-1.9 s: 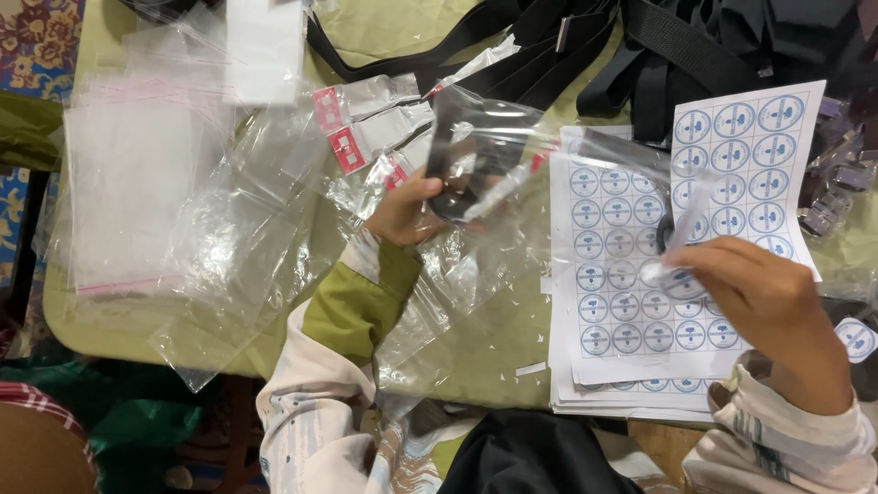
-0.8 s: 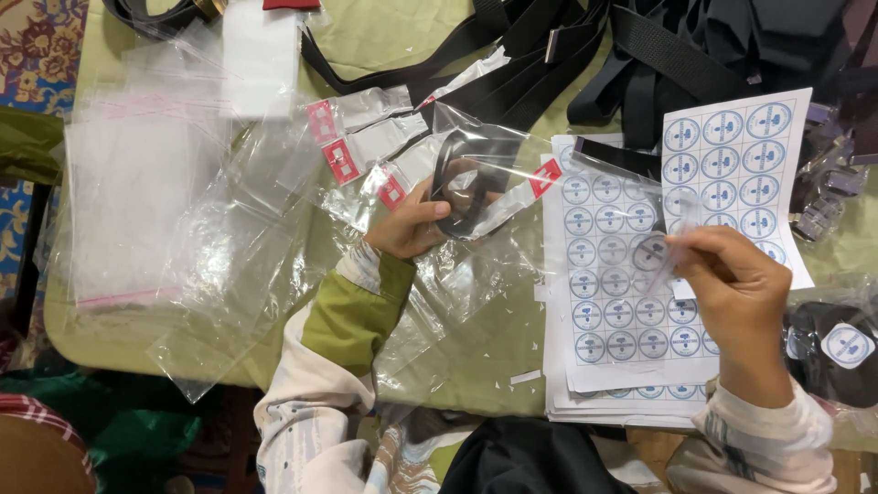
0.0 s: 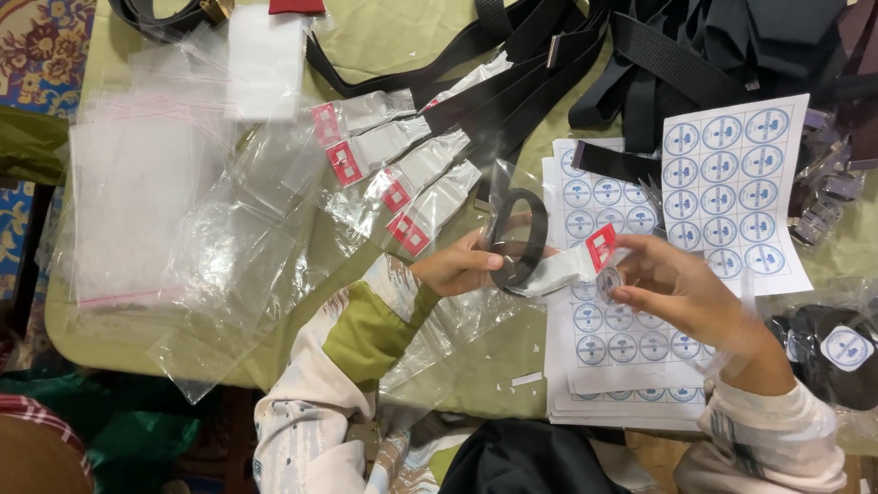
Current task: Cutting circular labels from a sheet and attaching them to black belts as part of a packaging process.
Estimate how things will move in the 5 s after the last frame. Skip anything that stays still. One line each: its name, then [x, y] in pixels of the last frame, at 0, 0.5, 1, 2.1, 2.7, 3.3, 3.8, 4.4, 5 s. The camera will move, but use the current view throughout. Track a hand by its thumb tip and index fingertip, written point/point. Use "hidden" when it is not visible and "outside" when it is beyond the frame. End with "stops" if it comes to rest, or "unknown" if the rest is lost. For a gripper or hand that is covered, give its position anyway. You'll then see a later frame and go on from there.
rolled black belt with red and white tag: [524, 244] [528, 252] [521, 245] [534, 269] [523, 262] [528, 265] [533, 286] [528, 280] [530, 271]
clear plastic bag: [610, 274] [614, 278] [595, 270] [604, 291] [590, 282] [606, 284] [617, 299] [624, 295] [616, 282]
cut-out round blue and white label: [610, 283] [585, 268] [551, 255] [548, 252] [541, 254] [558, 276] [574, 312] [577, 313] [556, 273]
left hand: [502, 262]/[537, 221] [510, 288]/[536, 233] [517, 283]/[524, 205] [521, 258]/[537, 214] [514, 242]/[535, 212] [515, 251]/[539, 213] [525, 296]/[555, 232] [517, 274]/[542, 233] [524, 284]/[547, 228]
right hand: [619, 297]/[609, 246] [582, 268]/[572, 264] [563, 260]/[564, 269] [550, 237]/[572, 286] [547, 250]/[550, 250] [552, 260]/[534, 220] [564, 309]/[545, 247] [574, 312]/[553, 245] [564, 267]/[571, 267]

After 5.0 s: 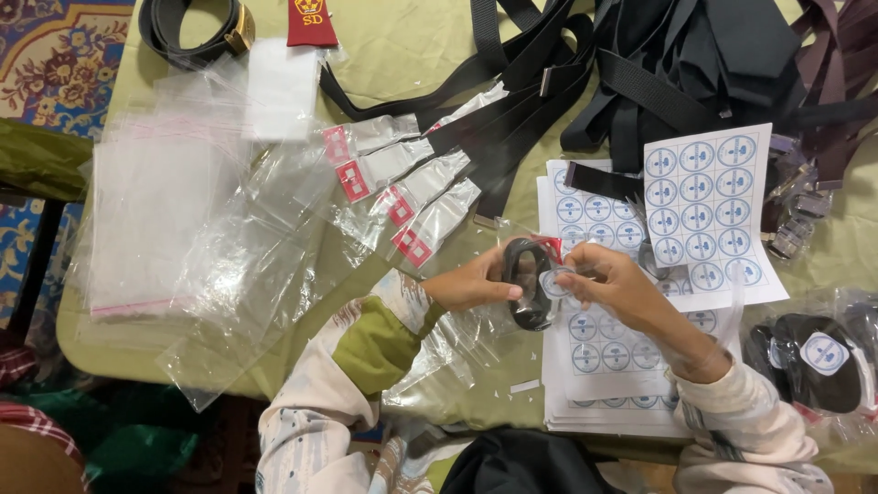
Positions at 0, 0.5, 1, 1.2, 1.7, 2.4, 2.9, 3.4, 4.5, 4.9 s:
rolled black belt with red and white tag: [530, 281] [524, 267] [532, 260] [532, 260] [529, 256] [530, 258] [528, 253] [507, 228] [511, 232] [565, 257]
clear plastic bag: [610, 291] [609, 283] [605, 288] [605, 286] [597, 285] [600, 286] [605, 279] [586, 221] [570, 186] [596, 209]
cut-out round blue and white label: [554, 283] [556, 297] [539, 298] [538, 299] [531, 290] [529, 291] [525, 286] [502, 247] [527, 260] [581, 280]
left hand: [524, 293]/[545, 241] [511, 294]/[532, 216] [516, 310]/[526, 211] [517, 312]/[527, 208] [523, 315]/[522, 211] [525, 318]/[528, 218] [523, 297]/[522, 214] [503, 257]/[505, 197] [478, 235]/[486, 201] [514, 264]/[521, 231]
right hand: [562, 277]/[568, 278] [565, 295]/[552, 288] [555, 306]/[555, 298] [562, 305]/[558, 291] [545, 296]/[556, 292] [547, 291]/[535, 275] [552, 293]/[533, 268] [723, 243]/[722, 239] [595, 242]/[580, 235] [639, 241]/[621, 249]

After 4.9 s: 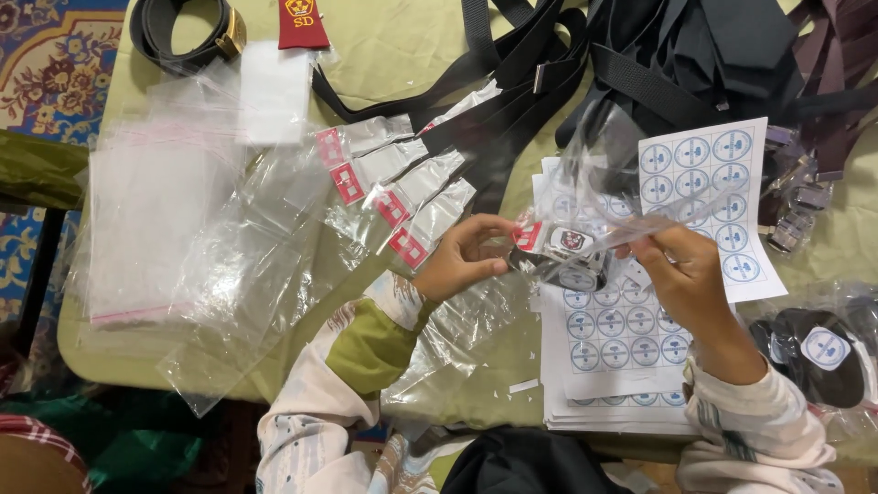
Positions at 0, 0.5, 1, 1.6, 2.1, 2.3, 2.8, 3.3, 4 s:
rolled black belt with red and white tag: [560, 255] [550, 263] [536, 227] [538, 237] [535, 238] [534, 235] [531, 273] [572, 304] [546, 274]
clear plastic bag: [590, 206] [575, 219] [555, 185] [553, 173] [537, 228] [536, 228] [528, 258] [563, 278] [554, 254]
cut-out round blue and white label: [576, 279] hidden hidden hidden hidden hidden [555, 293] [599, 316] [564, 292]
left hand: [508, 263]/[515, 230] [520, 262]/[517, 246] [482, 220]/[480, 222] [483, 222]/[484, 224] [477, 228]/[470, 226] [475, 225]/[468, 226] [462, 234]/[458, 231] [520, 323]/[541, 276] [515, 274]/[527, 241]
right hand: [634, 238]/[617, 246] [609, 238]/[606, 240] [628, 210]/[620, 209] [623, 214]/[629, 207] [604, 230]/[604, 214] [605, 220]/[602, 212] [608, 253]/[605, 250] [647, 254]/[653, 240] [584, 316]/[572, 240]

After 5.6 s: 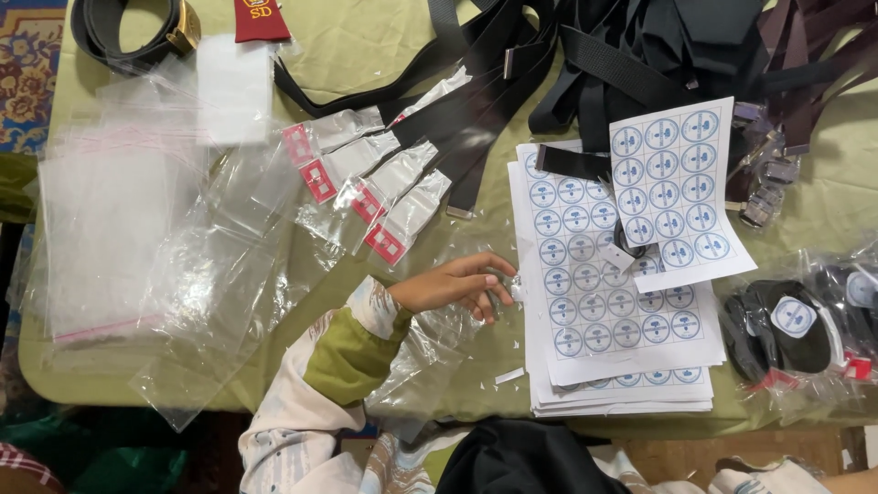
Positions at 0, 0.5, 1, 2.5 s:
long black belt with red and white tag: [472, 144] [472, 144] [472, 144] [529, 150]
left hand: [495, 278]/[515, 273] [494, 278]/[515, 273] [499, 279]/[515, 276] [527, 243]/[533, 276]

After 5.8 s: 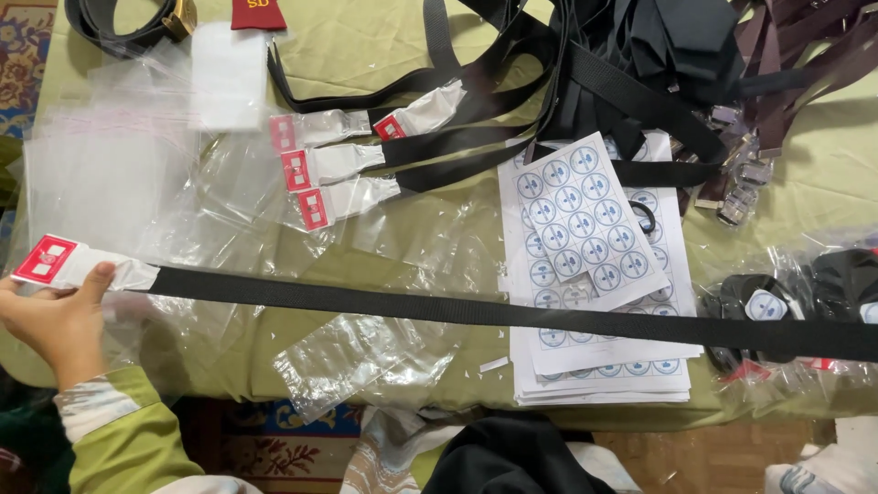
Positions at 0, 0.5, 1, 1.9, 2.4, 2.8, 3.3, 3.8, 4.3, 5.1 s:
long black belt with red and white tag: [480, 312] [493, 311] [511, 301] [442, 253] [457, 262] [470, 258] [478, 259] [482, 258] [483, 258] [492, 266]
left hand: [111, 259]/[27, 269] [147, 251]/[65, 251] [484, 282]/[493, 224] [441, 244]/[450, 226] [493, 261]/[494, 225] [501, 239]/[513, 211] [501, 222]/[491, 215] [500, 218]/[488, 216] [506, 225]/[493, 224] [523, 274]/[507, 234]

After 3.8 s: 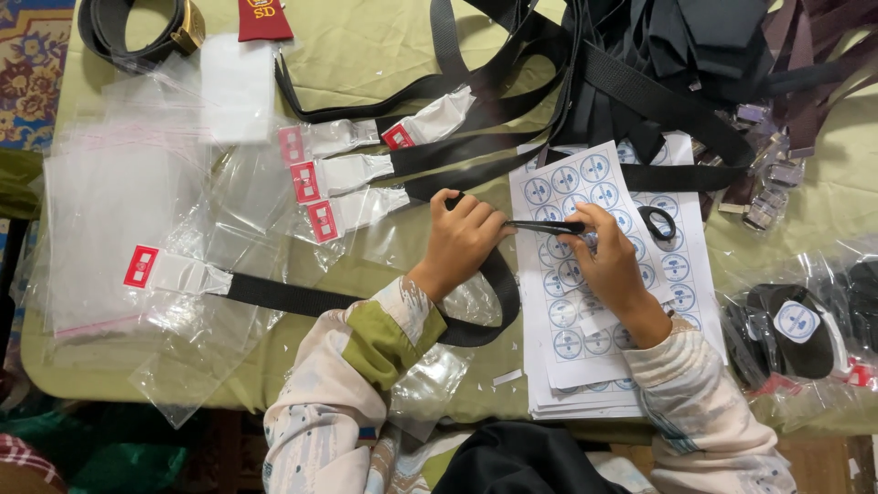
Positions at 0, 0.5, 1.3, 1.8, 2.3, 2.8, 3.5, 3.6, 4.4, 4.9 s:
long black belt with red and white tag: [494, 263] [495, 264] [504, 273] [493, 258] [458, 229] [432, 188] [438, 223] [438, 228] [462, 256] [461, 257]
left hand: [512, 223]/[500, 221] [518, 230]/[504, 229] [536, 281]/[519, 239] [495, 224]/[515, 207] [469, 256]/[471, 215] [453, 189]/[419, 183] [438, 261]/[417, 193] [496, 282]/[483, 187] [515, 247]/[518, 240] [510, 247]/[506, 242]
right hand: [562, 234]/[578, 208] [553, 256]/[557, 238] [545, 282]/[535, 287] [580, 272]/[569, 274] [591, 234]/[585, 225] [611, 219]/[617, 199] [578, 235]/[570, 232] [569, 239]/[562, 235] [561, 241]/[564, 213] [562, 242]/[568, 231]

